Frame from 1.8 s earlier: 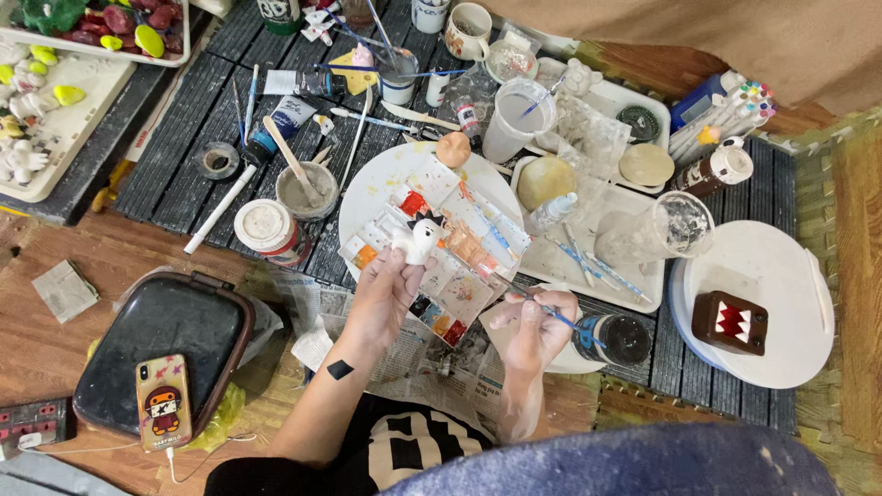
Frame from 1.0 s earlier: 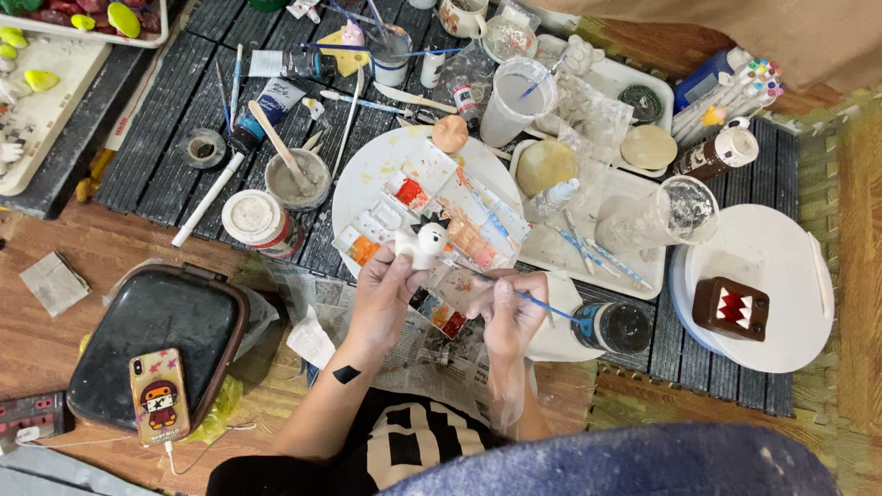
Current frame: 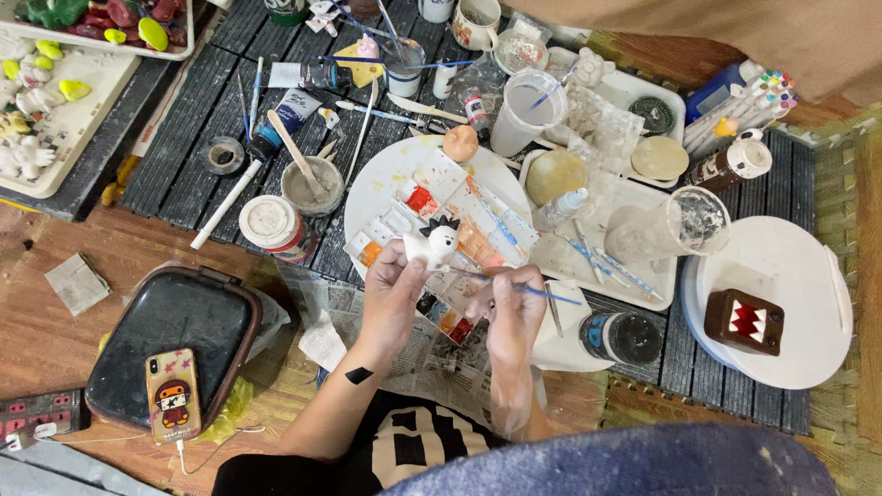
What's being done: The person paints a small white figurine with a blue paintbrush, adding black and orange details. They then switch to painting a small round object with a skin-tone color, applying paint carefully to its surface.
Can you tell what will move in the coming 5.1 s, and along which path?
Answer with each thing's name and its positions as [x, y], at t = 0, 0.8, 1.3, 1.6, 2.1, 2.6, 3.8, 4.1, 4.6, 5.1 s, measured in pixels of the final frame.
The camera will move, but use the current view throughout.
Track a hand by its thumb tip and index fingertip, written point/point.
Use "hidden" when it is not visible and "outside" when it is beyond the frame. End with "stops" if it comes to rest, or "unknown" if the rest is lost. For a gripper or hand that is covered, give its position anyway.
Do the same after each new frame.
white bird figurine with black crest and orange beak: [434, 244] [438, 237] [432, 236] [433, 233] [428, 227] [449, 233] [434, 234] [435, 234] [442, 231] [449, 233]
left hand: [418, 260]/[421, 252] [429, 258]/[424, 241] [422, 250]/[421, 242] [423, 251]/[422, 240] [406, 242]/[420, 226] [426, 242]/[447, 242] [402, 234]/[447, 243] [402, 235]/[448, 245] [409, 231]/[455, 245] [418, 234]/[459, 244]
right hand: [504, 278]/[501, 284] [508, 272]/[506, 276] [521, 272]/[516, 275] [510, 276]/[510, 277] [518, 287]/[522, 283] [524, 273]/[516, 274] [506, 277]/[505, 270] [501, 278]/[504, 266] [504, 276]/[509, 264] [511, 271]/[514, 263]

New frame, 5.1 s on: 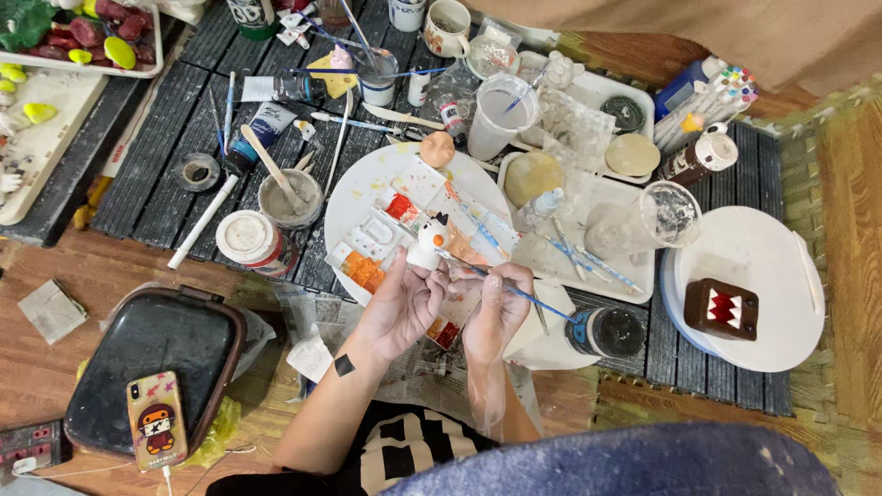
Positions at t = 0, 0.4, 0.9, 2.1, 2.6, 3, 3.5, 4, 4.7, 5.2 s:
white bird figurine with black crest and orange beak: [430, 244] [430, 245] [428, 244] [430, 246] [420, 240] [388, 244] [375, 250] [386, 249] [407, 273] [382, 261]
blue-handled paintbrush: [509, 287] [508, 287] [508, 286] [514, 292] [522, 301] [509, 294] [503, 291] [531, 288] [566, 306] [538, 312]
left hand: [400, 246]/[441, 254] [400, 248]/[441, 258] [399, 247]/[440, 251] [400, 248]/[438, 251] [397, 250]/[417, 245] [395, 269]/[374, 248] [390, 277]/[354, 260] [354, 277]/[354, 264] [374, 286]/[376, 278] [379, 284]/[379, 263]
right hand: [493, 278]/[495, 270] [493, 279]/[496, 269] [492, 279]/[497, 269] [504, 287]/[505, 276] [505, 293]/[507, 285] [501, 292]/[505, 283] [495, 285]/[495, 275] [531, 287]/[526, 275] [536, 299]/[543, 289] [522, 305]/[518, 300]

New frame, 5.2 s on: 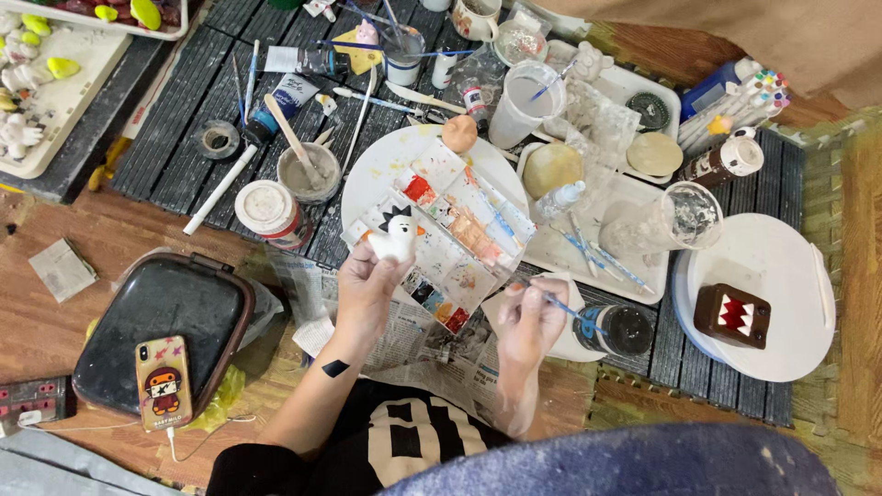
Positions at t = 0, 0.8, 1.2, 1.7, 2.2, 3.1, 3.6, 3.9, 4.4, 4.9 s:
white bird figurine with black crest and orange beak: [395, 236] [417, 251] [418, 245] [428, 246] [413, 212] [421, 226] [418, 227] [421, 228] [342, 223] [299, 224]
blue-handled paintbrush: [550, 298] [515, 283] [514, 289] [512, 278] [508, 298] [502, 300] [498, 308] [501, 301] [524, 258] [540, 261]
left hand: [391, 259]/[392, 237] [419, 274]/[394, 252] [423, 270]/[397, 248] [429, 274]/[406, 251] [384, 228]/[423, 235] [388, 234]/[433, 253] [386, 230]/[433, 254] [390, 237]/[430, 256] [321, 234]/[356, 234] [279, 241]/[307, 225]
right hand: [534, 290]/[531, 284] [504, 276]/[501, 276] [496, 285]/[499, 279] [497, 270]/[501, 265] [483, 290]/[497, 281] [470, 280]/[484, 282] [474, 293]/[487, 288] [474, 289]/[487, 281] [492, 240]/[502, 236] [525, 247]/[532, 244]

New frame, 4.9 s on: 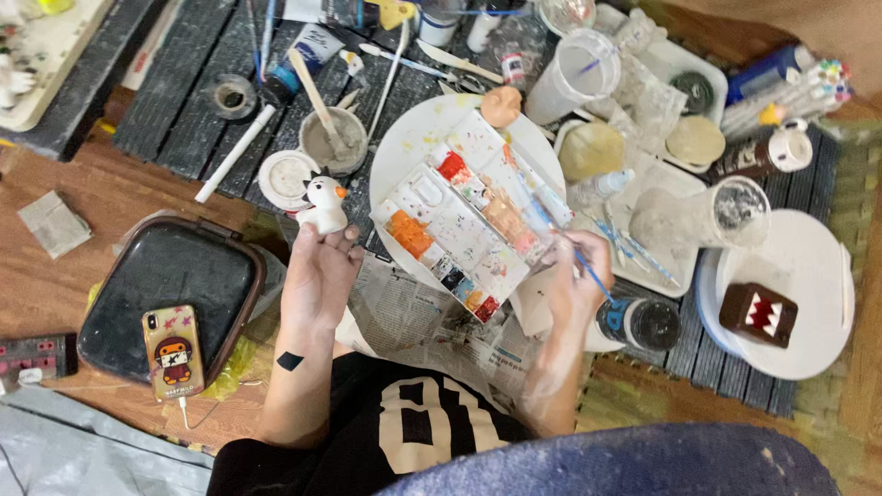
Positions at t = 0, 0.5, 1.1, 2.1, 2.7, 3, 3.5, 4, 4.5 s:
white bird figurine with black crest and orange beak: [324, 204] [360, 201] [413, 183] [439, 189] [441, 191] [438, 186] [434, 173] [443, 175] [449, 180]
blue-handled paintbrush: [577, 254] [594, 308] [595, 287] [555, 264] [532, 266] [538, 260] [547, 238] [548, 234] [549, 247]
left hand: [304, 223]/[332, 205] [340, 221]/[360, 204] [385, 196]/[415, 196] [414, 205]/[442, 204] [417, 213]/[442, 207] [412, 208]/[440, 207] [409, 196]/[434, 197] [420, 195]/[437, 192] [425, 198]/[437, 196]
right hand: [561, 237]/[569, 235] [581, 299]/[590, 298] [587, 284]/[595, 275] [543, 261]/[538, 246] [520, 261]/[511, 246] [533, 255]/[525, 244] [540, 227]/[536, 224] [535, 224]/[528, 219] [537, 233]/[528, 229]

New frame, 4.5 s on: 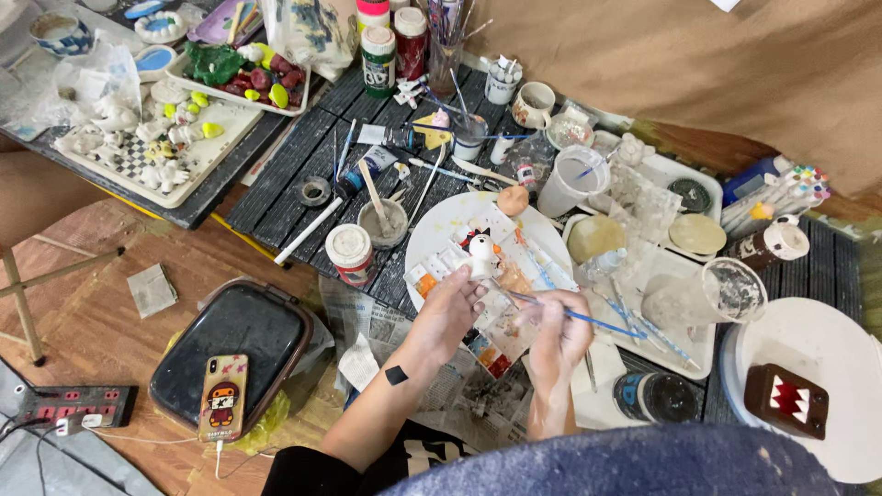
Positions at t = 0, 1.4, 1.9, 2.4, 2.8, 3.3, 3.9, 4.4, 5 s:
white bird figurine with black crest and orange beak: [482, 256] [474, 247] [486, 248] [525, 226] [523, 232] [522, 239] [519, 230] [503, 206] [496, 209]
blue-handled paintbrush: [565, 311] [557, 300] [585, 307] [596, 318] [605, 320] [611, 331] [614, 336] [589, 308] [579, 302]
left hand: [463, 269]/[472, 270] [459, 262]/[471, 262] [470, 262]/[481, 261] [500, 239]/[521, 250] [499, 244]/[518, 250] [502, 253]/[522, 255] [501, 247]/[513, 246] [477, 209]/[514, 231] [471, 210]/[506, 235]
right hand: [553, 298]/[547, 297] [543, 294]/[540, 289] [576, 299]/[575, 292] [577, 305]/[588, 303] [578, 305]/[591, 303] [587, 314]/[596, 315] [587, 317]/[601, 316] [565, 293]/[576, 294] [556, 282]/[569, 282]

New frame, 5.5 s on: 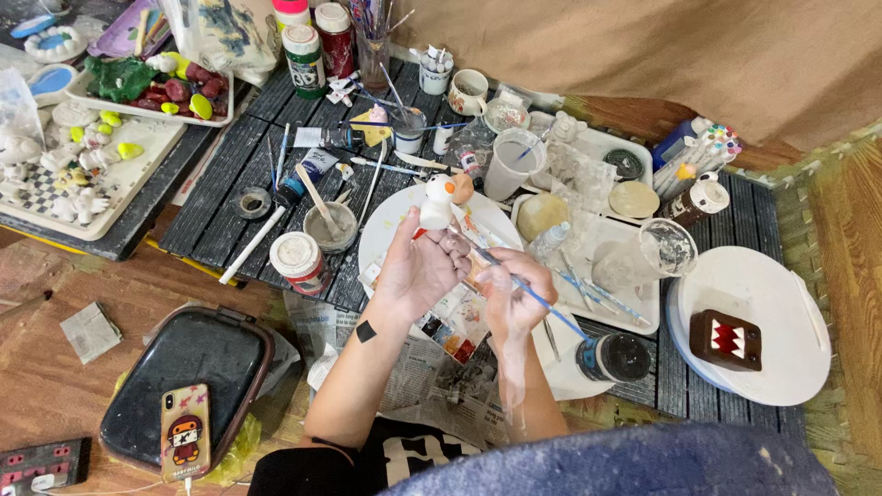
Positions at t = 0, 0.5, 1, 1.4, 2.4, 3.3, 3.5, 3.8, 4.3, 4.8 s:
white bird figurine with black crest and orange beak: [438, 201] [440, 202] [436, 204] [432, 216] [435, 261] [433, 265] [431, 267] [430, 268] [435, 274] [447, 269]
blue-handled paintbrush: [517, 281] [511, 282] [525, 284] [543, 292] [534, 303] [519, 311] [527, 306] [526, 318] [542, 308] [519, 334]
left hand: [411, 207]/[447, 228] [413, 208]/[453, 226] [408, 207]/[444, 229] [422, 233]/[432, 228] [438, 286]/[427, 265] [436, 290]/[418, 270] [437, 291]/[414, 271] [438, 294]/[407, 273] [429, 291]/[409, 279] [432, 285]/[424, 295]
right hand: [498, 269]/[509, 264] [485, 263]/[497, 261] [504, 273]/[518, 268] [529, 283]/[535, 283] [514, 295]/[526, 293] [495, 303]/[507, 298] [504, 295]/[514, 294] [515, 313]/[517, 305] [531, 298]/[530, 295] [497, 324]/[506, 317]

